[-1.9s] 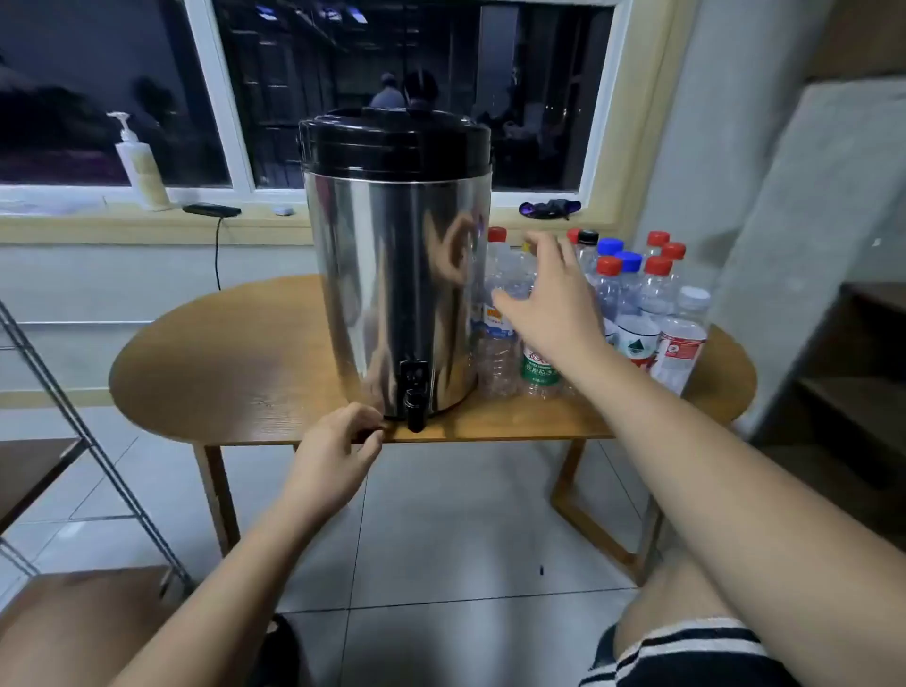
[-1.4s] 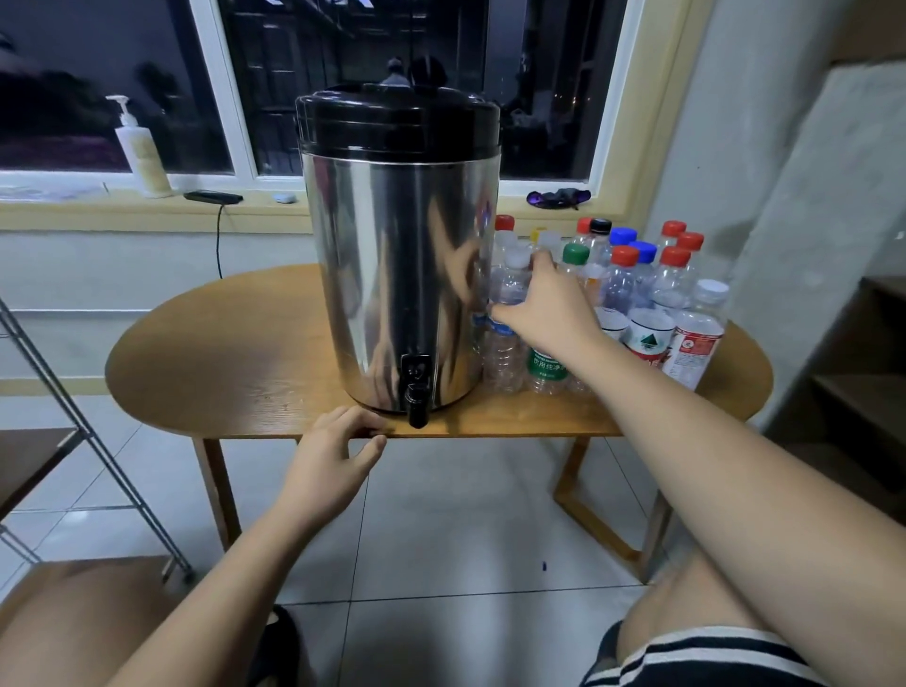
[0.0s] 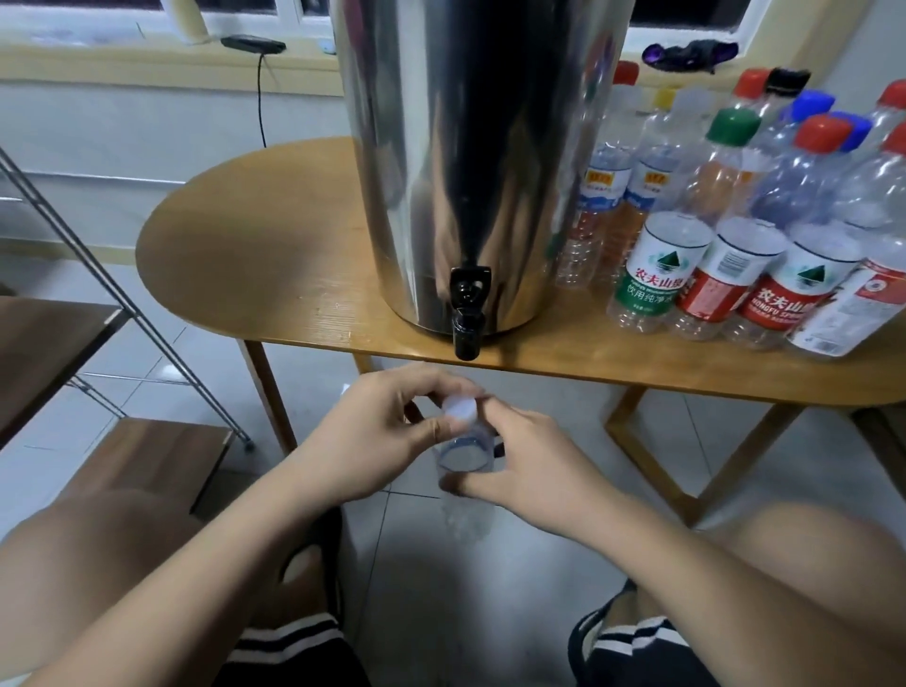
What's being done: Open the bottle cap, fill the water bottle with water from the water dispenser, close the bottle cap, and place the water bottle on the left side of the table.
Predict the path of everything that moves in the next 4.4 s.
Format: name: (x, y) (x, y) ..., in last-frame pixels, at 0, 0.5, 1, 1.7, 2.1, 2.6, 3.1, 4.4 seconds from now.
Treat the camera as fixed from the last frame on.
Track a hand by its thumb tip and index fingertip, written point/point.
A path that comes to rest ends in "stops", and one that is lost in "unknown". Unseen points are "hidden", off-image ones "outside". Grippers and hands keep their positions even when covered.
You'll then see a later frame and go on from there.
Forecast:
clear bottle with blue and white label: (466, 465) (487, 442) (477, 447) (476, 439) (470, 441) (468, 415) stops
white bottle cap: (459, 409) (449, 385) (445, 391) (376, 329) (372, 330) hidden hidden hidden
black dispenser tap lever: (470, 285) (470, 285) (470, 285) (470, 285) (470, 285) (470, 285) (471, 305) (469, 299)
left hand: (463, 415)/(478, 391) (487, 389)/(430, 391) (447, 411)/(461, 377) (395, 343)/(385, 313) (403, 319)/(397, 295) (461, 324)/(468, 284) (461, 320)/(467, 303) (459, 322)/(467, 300)
right hand: (443, 482)/(450, 415) (454, 459)/(470, 390) (439, 455)/(464, 382) (441, 442)/(472, 376) (441, 434)/(472, 391) (436, 422)/(474, 366) (435, 421)/(473, 362) (426, 420)/(466, 349)

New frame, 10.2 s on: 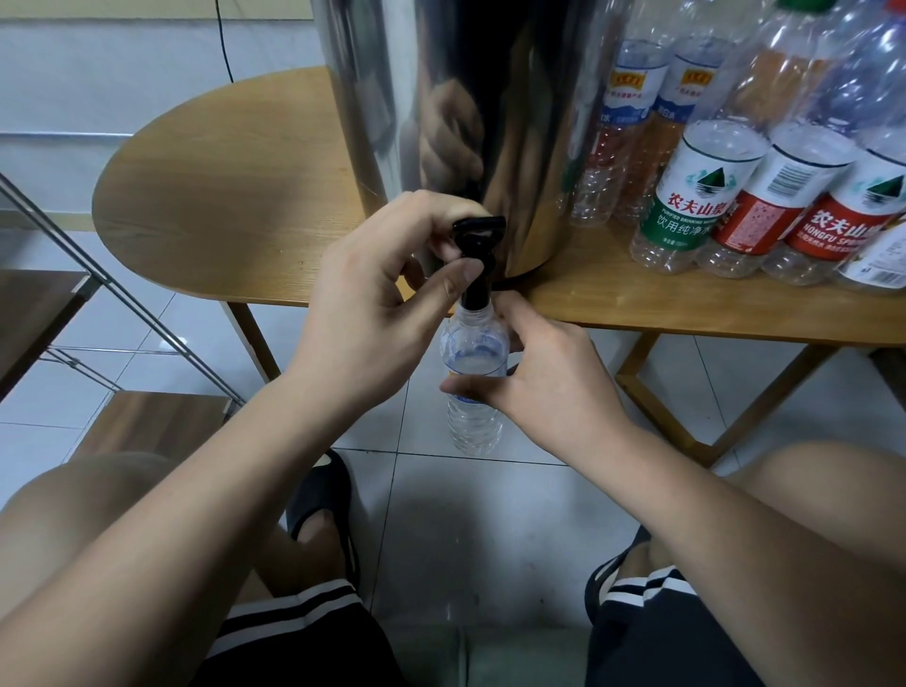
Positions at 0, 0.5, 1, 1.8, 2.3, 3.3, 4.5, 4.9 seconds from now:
left hand: (463, 270)/(476, 238) (463, 268)/(476, 238) (465, 268)/(477, 238) (463, 267)/(476, 239) (463, 267)/(476, 239) (463, 267)/(476, 240) (412, 235)/(415, 201) (398, 307)/(392, 275)
right hand: (439, 384)/(478, 307) (439, 385)/(478, 308) (439, 386)/(478, 309) (439, 384)/(480, 313) (439, 386)/(478, 310) (439, 386)/(477, 309) (442, 389)/(478, 318) (442, 394)/(482, 326)

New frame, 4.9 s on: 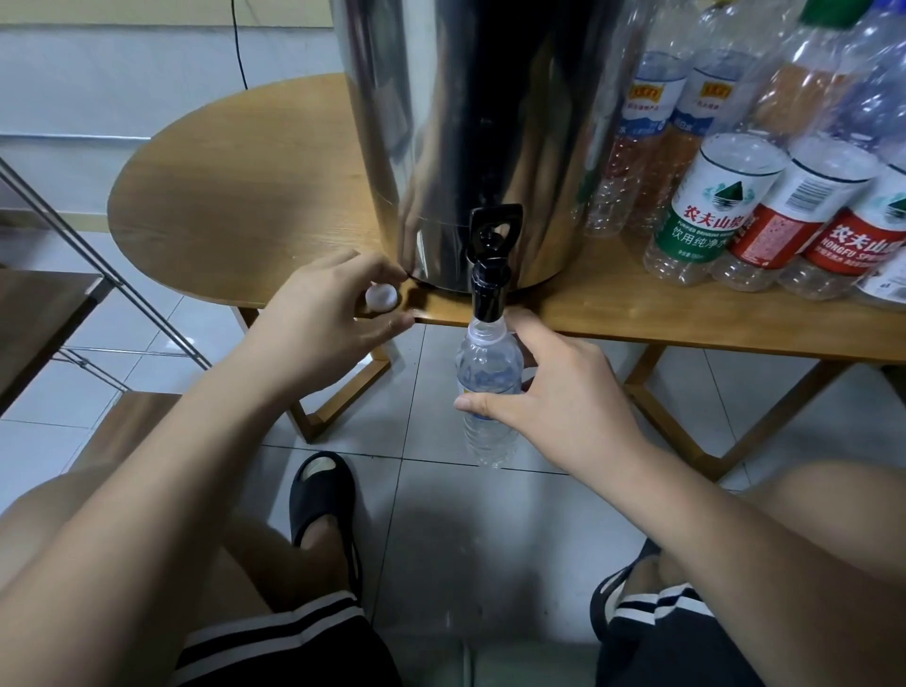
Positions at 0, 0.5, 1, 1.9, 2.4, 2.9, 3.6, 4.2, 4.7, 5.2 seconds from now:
clear bottle with blue and white label: (490, 390) (491, 409) (484, 426) (483, 433) (483, 433) (498, 411) (464, 374) (284, 156) (309, 134) (310, 89)
white bottle cap: (381, 296) (423, 331) (459, 362) (466, 372) (476, 370) (504, 342) (515, 293) outside (280, 7) outside
left hand: (410, 316)/(405, 284) (437, 340)/(431, 320) (467, 381)/(458, 353) (487, 390)/(452, 367) (479, 386)/(500, 362) (466, 448)/(464, 387) (464, 421)/(457, 361) (324, 207)/(287, 154) (326, 142)/(307, 141) (337, 134)/(291, 89)
right hand: (454, 404)/(494, 336) (455, 429)/(487, 350) (446, 452)/(472, 369) (443, 454)/(483, 401) (447, 455)/(491, 385) (470, 433)/(507, 347) (499, 406)/(526, 317) (493, 383)/(503, 359) (501, 381)/(507, 360) (503, 381)/(506, 361)

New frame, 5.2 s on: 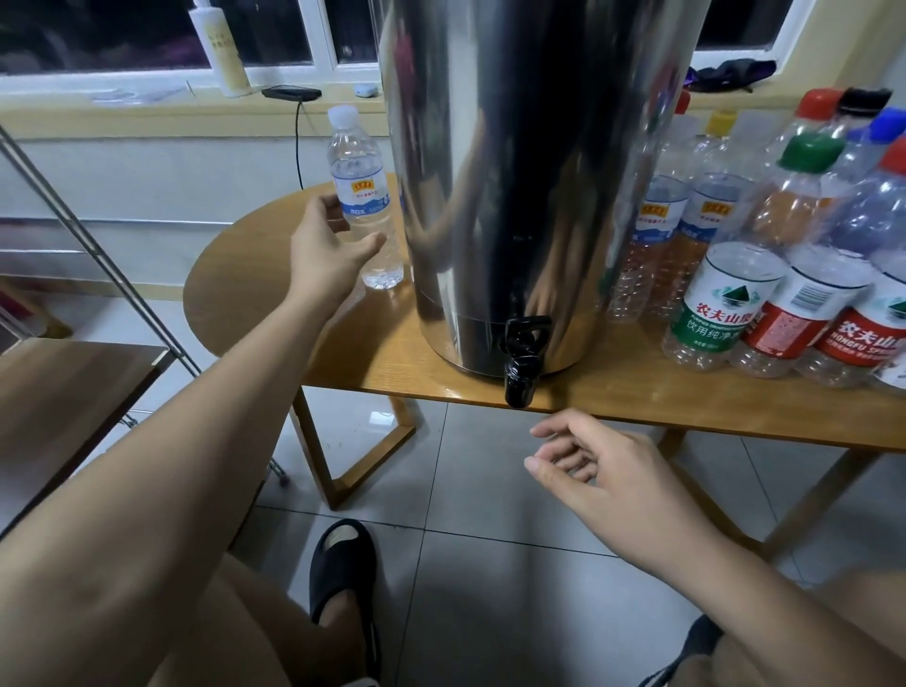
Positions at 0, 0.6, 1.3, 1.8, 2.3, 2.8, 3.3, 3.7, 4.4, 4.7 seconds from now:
clear bottle with green and white label: (738, 273) (738, 273) (738, 273) (734, 271) (707, 283) (572, 446) (545, 541) (568, 524) (556, 508) (546, 503)
green bottle cap: (811, 153) (811, 153) (811, 153) (813, 152) (771, 163) (586, 356) (524, 470) (496, 454) (495, 457) (477, 423)
left hand: (385, 236)/(349, 201) (382, 310)/(347, 262) (499, 500)/(497, 443) (535, 529)/(540, 473) (531, 525)/(536, 466) (518, 510)/(516, 454) (520, 493)/(536, 446) (493, 470)/(508, 438) (491, 471)/(510, 440) (489, 432)/(480, 424)
right hand: (533, 463)/(536, 444) (559, 441)/(564, 426) (747, 296)/(770, 276) (746, 208)/(812, 163) (695, 257)/(763, 232) (556, 457)/(604, 404) (519, 551)/(537, 476) (525, 536)/(541, 464) (519, 534)/(530, 450) (516, 529)/(534, 458)

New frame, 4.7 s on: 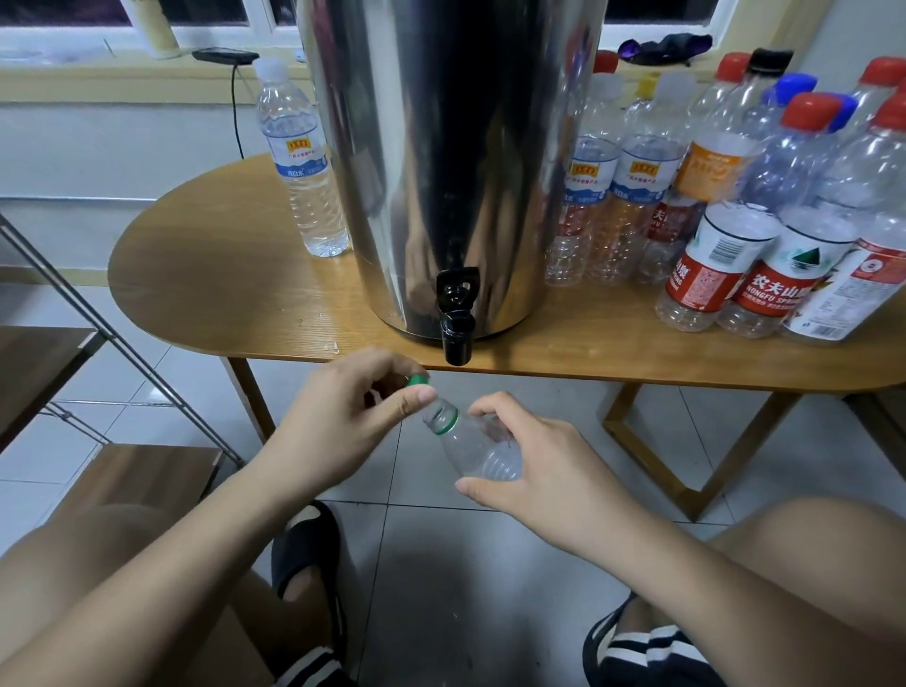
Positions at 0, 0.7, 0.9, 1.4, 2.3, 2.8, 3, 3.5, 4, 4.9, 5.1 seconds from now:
clear bottle with green and white label: (491, 459) (491, 454) (489, 454) (481, 447) (466, 450) (460, 442) stops
green bottle cap: (418, 382) (349, 322) (359, 327) hidden hidden hidden hidden hidden hidden hidden hidden
black dispenser tap lever: (457, 288) (457, 288) (457, 288) (457, 287) (463, 307) (463, 304) stops
left hand: (429, 390)/(423, 384) (363, 325)/(348, 299) (372, 298)/(368, 267) (457, 340)/(452, 283) (452, 333)/(447, 302) stops
right hand: (459, 482)/(476, 415) (460, 448)/(484, 387) (458, 448)/(483, 390) (451, 442)/(480, 386) (441, 446)/(465, 385) (443, 444)/(462, 388) (445, 441)/(464, 388) (441, 440)/(462, 386) (442, 441)/(460, 382) stops

